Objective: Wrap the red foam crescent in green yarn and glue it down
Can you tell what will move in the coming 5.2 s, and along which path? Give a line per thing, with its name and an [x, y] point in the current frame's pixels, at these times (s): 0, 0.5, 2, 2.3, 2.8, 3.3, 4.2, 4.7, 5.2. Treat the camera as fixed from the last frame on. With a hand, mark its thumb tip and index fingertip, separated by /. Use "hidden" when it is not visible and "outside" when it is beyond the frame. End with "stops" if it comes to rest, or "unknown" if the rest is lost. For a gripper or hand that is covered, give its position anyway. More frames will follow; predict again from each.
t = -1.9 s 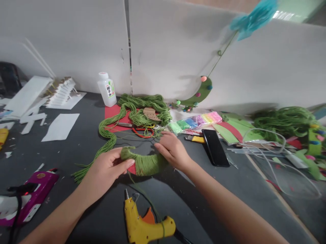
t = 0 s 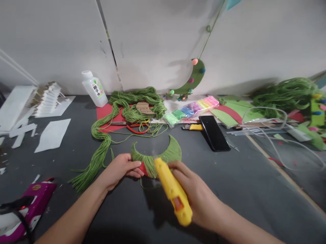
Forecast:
yarn-wrapped red foam crescent: [154, 165] [160, 158] [157, 161] [157, 161] [157, 161] [157, 161] [154, 162] [157, 165] [156, 161]
yellow hot glue gun: [172, 190] [160, 170] [170, 184] [169, 184] [166, 183] [169, 182] [151, 224] stops
left hand: [145, 162]/[142, 165] [142, 155]/[141, 164] [139, 154]/[139, 163] [139, 155]/[139, 164] [139, 154]/[138, 163] [140, 154]/[138, 163] [137, 150]/[134, 160] [143, 156]/[141, 166] [142, 155]/[141, 164]
right hand: [166, 197]/[165, 191] [156, 174]/[153, 170] [158, 183]/[166, 191] [157, 183]/[166, 190] [155, 183]/[165, 190] [157, 182]/[166, 189] [162, 228]/[158, 217] [149, 190]/[145, 195] [146, 186]/[145, 181]

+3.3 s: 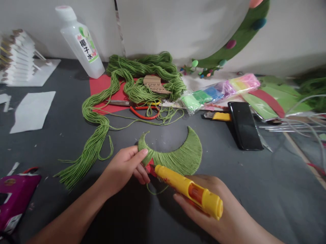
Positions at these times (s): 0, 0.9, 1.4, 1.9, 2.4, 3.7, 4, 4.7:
yarn-wrapped red foam crescent: [173, 162] [170, 164] [176, 170] [173, 163] [174, 161] [172, 165] [170, 179] [167, 175]
yellow hot glue gun: [187, 189] [160, 236] [159, 239] stops
strand of green yarn: [155, 194] [155, 194] [155, 196] [155, 190] [153, 187] [179, 189] [187, 203] [185, 199]
left hand: [149, 150]/[147, 161] [146, 145]/[141, 157] [155, 155]/[151, 169] [153, 153]/[151, 165] [155, 155]/[151, 168] [157, 171]/[153, 174] [158, 172]/[153, 175] [152, 165]/[147, 171]
right hand: [175, 194]/[186, 205] outside/[173, 239] [163, 203]/[157, 211] [159, 197]/[157, 190] [159, 190]/[159, 198] [167, 186]/[165, 193] [168, 166]/[170, 169] [161, 158]/[161, 161]

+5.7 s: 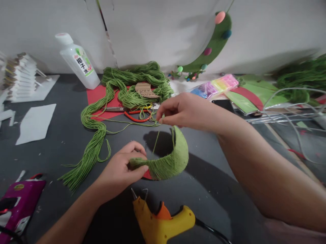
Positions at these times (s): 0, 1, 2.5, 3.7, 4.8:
yarn-wrapped red foam crescent: [164, 167] [155, 153] [161, 158] [152, 162] [160, 169]
strand of green yarn: [156, 141] [146, 132] [144, 173] [164, 178] [156, 163]
left hand: [146, 164]/[143, 171] [138, 148]/[131, 153] [152, 157]/[146, 165] [154, 170]/[152, 172] [152, 164]/[146, 168]
right hand: [163, 122]/[159, 125] [169, 192]/[151, 203] [152, 186]/[146, 182] [160, 163]/[163, 167] [155, 153]/[154, 158]

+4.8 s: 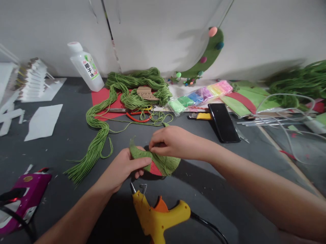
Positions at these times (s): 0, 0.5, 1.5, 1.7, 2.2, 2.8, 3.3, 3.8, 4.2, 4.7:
yarn-wrapped red foam crescent: [159, 163] [160, 160] [159, 150] [158, 146] [161, 155] [160, 155] [150, 159] [150, 162] [156, 163] [158, 156]
strand of green yarn: [155, 158] [154, 144] [150, 132] [150, 132] [147, 171] [151, 170] [151, 162] [156, 167] [151, 156] [150, 149]
left hand: [152, 159]/[146, 162] [148, 158]/[145, 162] [144, 146]/[140, 150] [146, 148]/[144, 149] [151, 153]/[146, 158] [151, 166]/[148, 163] [150, 165]/[149, 165] [150, 166]/[146, 167] [145, 168]/[144, 165] [147, 159]/[146, 151]
right hand: [155, 149]/[153, 153] [161, 135]/[160, 139] [168, 193]/[152, 182] [156, 177]/[147, 155] [154, 180]/[153, 181] [158, 177]/[158, 184] [156, 163]/[157, 167] [154, 159]/[157, 159] [149, 156]/[155, 156] [150, 147]/[157, 148]

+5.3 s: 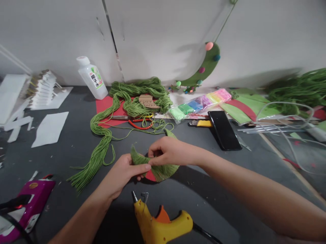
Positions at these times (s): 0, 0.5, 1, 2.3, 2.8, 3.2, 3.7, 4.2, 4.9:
yarn-wrapped red foam crescent: [158, 171] [163, 166] [166, 163] [162, 164] [164, 165] [164, 167] [163, 164] [163, 167] [160, 170]
strand of green yarn: [150, 161] [150, 156] [169, 143] [169, 143] [169, 143] [169, 143] [169, 143] [169, 143] [156, 158]
clear bag of multicolored craft packets: [199, 105] [199, 105] [203, 100] [203, 145] [196, 138] [209, 152] outside outside outside
left hand: [152, 166]/[147, 168] [146, 165]/[149, 171] [147, 163]/[150, 168] [146, 161]/[147, 156] [149, 162]/[149, 162] [148, 163]/[148, 161] [147, 163]/[147, 161] [149, 163]/[149, 161] [148, 166]/[151, 166]
right hand: [150, 162]/[155, 164] [150, 149]/[150, 150] [174, 117]/[162, 110] [259, 197]/[247, 197] [206, 170]/[211, 140] [248, 183]/[234, 148] outside [267, 143]/[264, 128] [159, 155]/[157, 159]

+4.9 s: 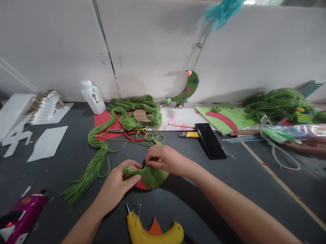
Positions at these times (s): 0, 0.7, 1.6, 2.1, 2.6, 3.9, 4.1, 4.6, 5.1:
yarn-wrapped red foam crescent: [150, 178] [151, 175] [149, 171] [151, 168] [153, 171] [150, 168] [150, 167] [142, 175] [141, 178]
strand of green yarn: [146, 165] [143, 165] [152, 139] [147, 188] [141, 188] [143, 185] [142, 183] [144, 176] [148, 185]
left hand: [139, 174]/[142, 175] [140, 173]/[139, 181] [139, 170]/[139, 173] [143, 174]/[145, 177] [144, 174]/[138, 177] [142, 178]/[141, 173] [143, 178]/[141, 174] [142, 179]/[142, 177] [140, 180]/[141, 179]
right hand: [150, 163]/[147, 167] [143, 159]/[141, 163] [155, 203]/[147, 210] [151, 197]/[150, 195] [149, 197]/[142, 200] [147, 195]/[145, 202] [145, 191]/[143, 197] [146, 177]/[147, 182] [144, 176]/[146, 177]

